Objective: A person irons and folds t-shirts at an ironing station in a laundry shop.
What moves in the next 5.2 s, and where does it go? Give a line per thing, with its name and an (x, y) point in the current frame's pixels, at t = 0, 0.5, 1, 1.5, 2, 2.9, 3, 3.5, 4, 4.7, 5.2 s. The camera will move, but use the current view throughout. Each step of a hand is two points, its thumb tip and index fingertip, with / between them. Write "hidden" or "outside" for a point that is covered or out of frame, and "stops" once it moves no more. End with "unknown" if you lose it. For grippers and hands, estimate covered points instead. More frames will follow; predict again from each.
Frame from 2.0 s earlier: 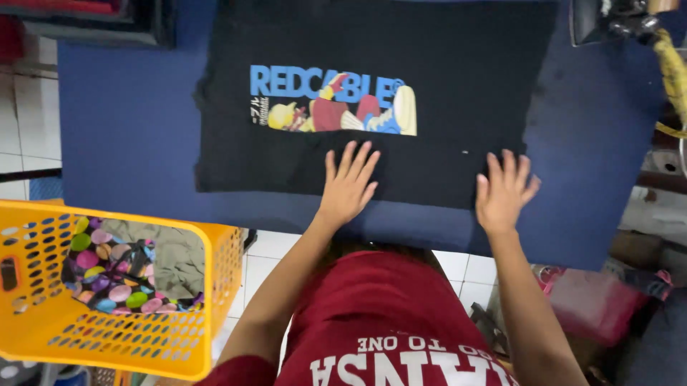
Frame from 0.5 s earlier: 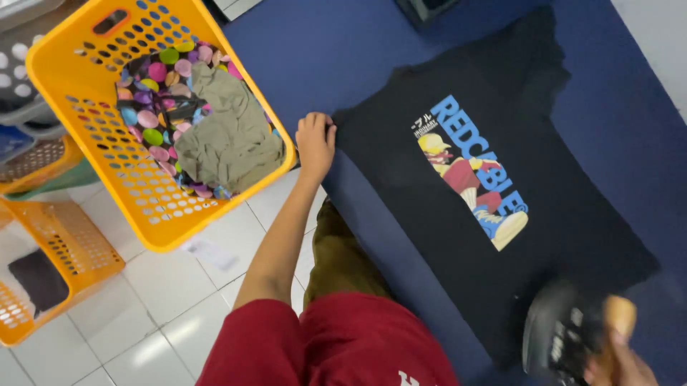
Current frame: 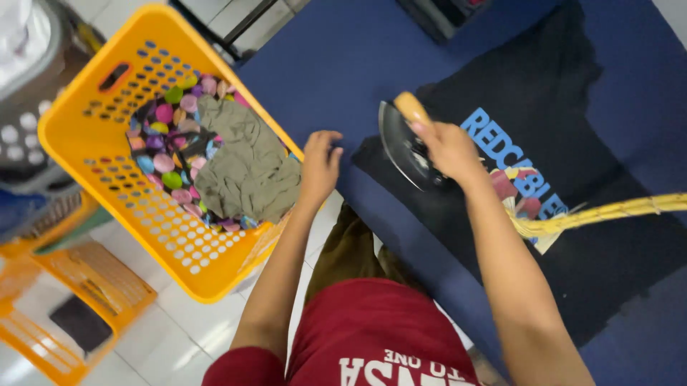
black t-shirt with REDCABLE print and white Japanese characters: (531, 177) (531, 177) (531, 177) (530, 213) (512, 231) (499, 234) (504, 237) (509, 225) (496, 212) (490, 224) (490, 224)
black steam iron with wooden handle and yellow hose: (413, 145) (479, 245) (624, 337) (650, 326) stops
left hand: (339, 148)/(340, 138) (467, 184)/(482, 174) (503, 246)/(523, 233) (514, 55)/(520, 32) (442, 94)/(453, 90) (420, 138)/(414, 124) (430, 134)/(427, 112) (429, 118)/(442, 93) (433, 76)/(431, 75) (438, 106)/(462, 85) (481, 213)/(488, 212)
right hand: (417, 128)/(424, 147) (496, 248)/(499, 246) (676, 348)/outside (670, 248)/(683, 229) (636, 323)/(630, 310) (486, 185)/(491, 187) (474, 173)/(481, 175) (493, 178)/(504, 174) (415, 161)/(432, 129) (453, 157)/(490, 137) (548, 309)/(559, 294)

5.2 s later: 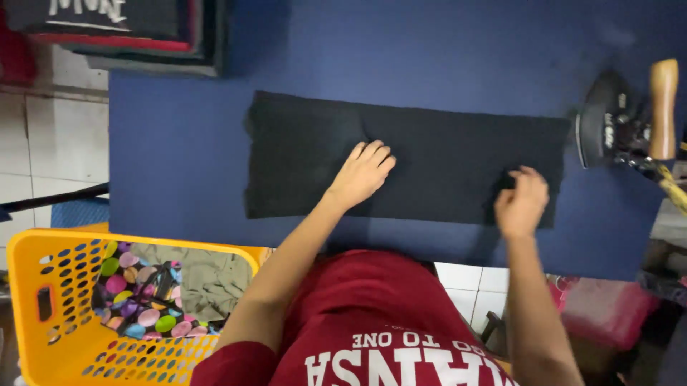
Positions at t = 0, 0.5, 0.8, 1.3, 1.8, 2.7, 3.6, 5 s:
black t-shirt with REDCABLE print and white Japanese characters: (406, 163) (406, 163) (406, 163) (406, 163) (406, 163) (406, 163) (406, 163) (330, 151)
black steam iron with wooden handle and yellow hose: (623, 120) (623, 120) (623, 120) (623, 120) (611, 119) (306, 135) (613, 119) hidden
left hand: (381, 165)/(387, 159) (419, 123)/(424, 108) (434, 113)/(435, 105) (537, 166)/(535, 131) (347, 130)/(349, 106) (201, 212)/(177, 197) (463, 183)/(467, 154) (270, 146)/(260, 127)
right hand: (507, 188)/(504, 170) (541, 127)/(545, 117) (544, 118)/(548, 110) (584, 123)/(618, 99) (632, 88)/(632, 111) (292, 132)/(312, 123) (640, 99)/(679, 89) (379, 152)/(389, 135)

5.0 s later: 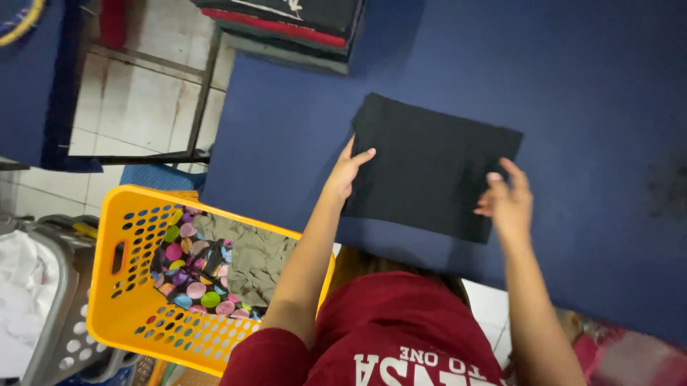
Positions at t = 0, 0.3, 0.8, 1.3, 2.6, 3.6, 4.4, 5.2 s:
black t-shirt with REDCABLE print and white Japanese characters: (429, 166) (427, 169) (427, 169) (427, 169) (427, 169) (427, 169) (569, 126) (476, 141)
black steam iron with wooden handle and yellow hose: hidden outside outside outside (386, 96) (629, 156) stops
left hand: (376, 152)/(365, 132) (361, 135)/(359, 120) (408, 141)/(400, 102) (466, 177)/(468, 138) (339, 211)/(336, 214) (467, 149)/(486, 124) (437, 196)/(480, 191) (430, 216)/(428, 218)
right hand: (490, 177)/(501, 162) (527, 182)/(529, 170) (479, 164)/(504, 139) (614, 211)/(658, 195) (380, 79)/(396, 87) (556, 197)/(584, 197) (654, 212)/(663, 214) (538, 207)/(543, 208)

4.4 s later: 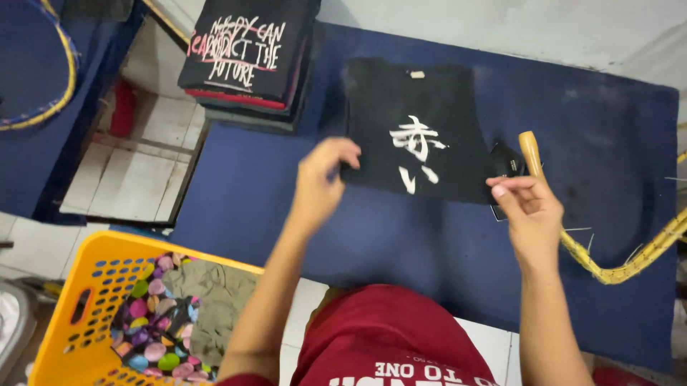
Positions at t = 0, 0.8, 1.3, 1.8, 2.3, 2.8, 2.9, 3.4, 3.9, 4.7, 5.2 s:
black t-shirt with REDCABLE print and white Japanese characters: (416, 131) (402, 174) (399, 177) (399, 177) (399, 177) (399, 177) (399, 177) (399, 177) (399, 177) (329, 187) outside
black steam iron with wooden handle and yellow hose: (515, 169) (515, 169) (515, 169) (513, 178) (383, 217) (357, 128) (356, 136) (371, 238) (506, 179) (500, 171) (500, 171)
left hand: (335, 181)/(355, 169) (370, 236)/(368, 237) (373, 243)/(369, 227) (370, 249)/(364, 226) (344, 274)/(349, 257) (293, 277)/(294, 259) (289, 273)/(290, 256) (274, 247)/(269, 233) (367, 243)/(354, 237) (151, 60)/(183, 90) outside
right hand: (496, 188)/(501, 189) (462, 225)/(466, 225) (452, 227)/(457, 210) (527, 158)/(540, 167) (387, 210)/(406, 209) (350, 112)/(370, 123) (351, 121)/(368, 135) (366, 241)/(381, 237) (492, 193)/(510, 169) (405, 73)/(407, 66) outside

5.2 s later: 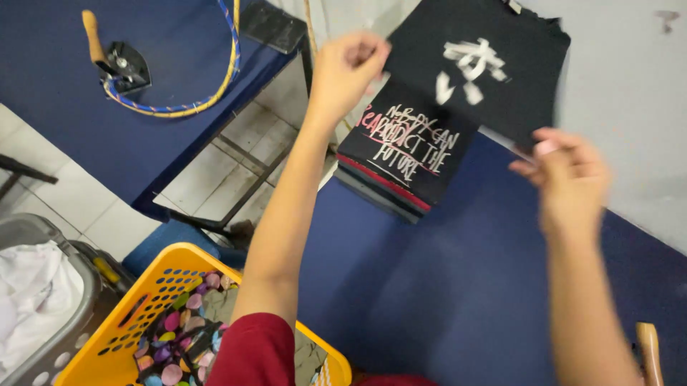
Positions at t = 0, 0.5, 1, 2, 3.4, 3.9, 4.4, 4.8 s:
black t-shirt with REDCABLE print and white Japanese characters: (478, 64) (424, 118) (422, 122) (422, 119) (419, 142) stops
black steam iron with wooden handle and yellow hose: (644, 359) (644, 359) (644, 359) (644, 359) (653, 320) hidden hidden hidden
olive green shirt: (306, 359) (306, 359) (306, 359) (306, 359) (306, 359) (306, 359) (271, 329) outside
left hand: (385, 53)/(387, 57) (342, 137)/(341, 120) (347, 143)/(340, 127) (344, 140)/(341, 143) outside/(380, 379) outside (248, 377)/(247, 371) outside
right hand: (538, 147)/(539, 142) (446, 191)/(444, 182) (444, 202)/(442, 194) (423, 188)/(431, 183) (655, 296)/(673, 287) (453, 119)/(455, 121) (407, 300)/(423, 278) (304, 385)/(289, 376)

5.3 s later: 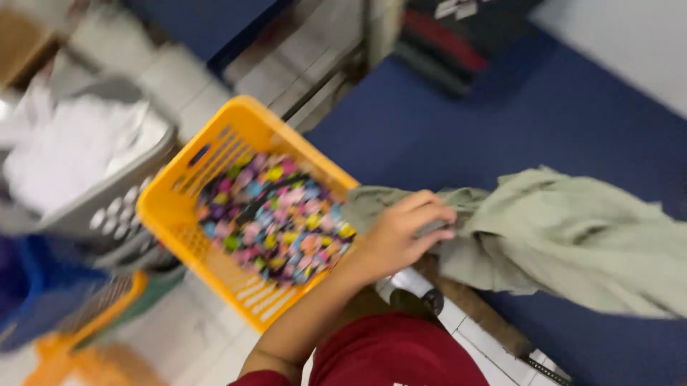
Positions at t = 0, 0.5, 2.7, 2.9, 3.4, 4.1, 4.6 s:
olive green shirt: (547, 241) (589, 303) outside outside outside (598, 218) (548, 213)
left hand: (452, 234)/(453, 220) (474, 200)/(470, 207) outside outside outside (424, 220)/(453, 229) (419, 199)/(412, 193)

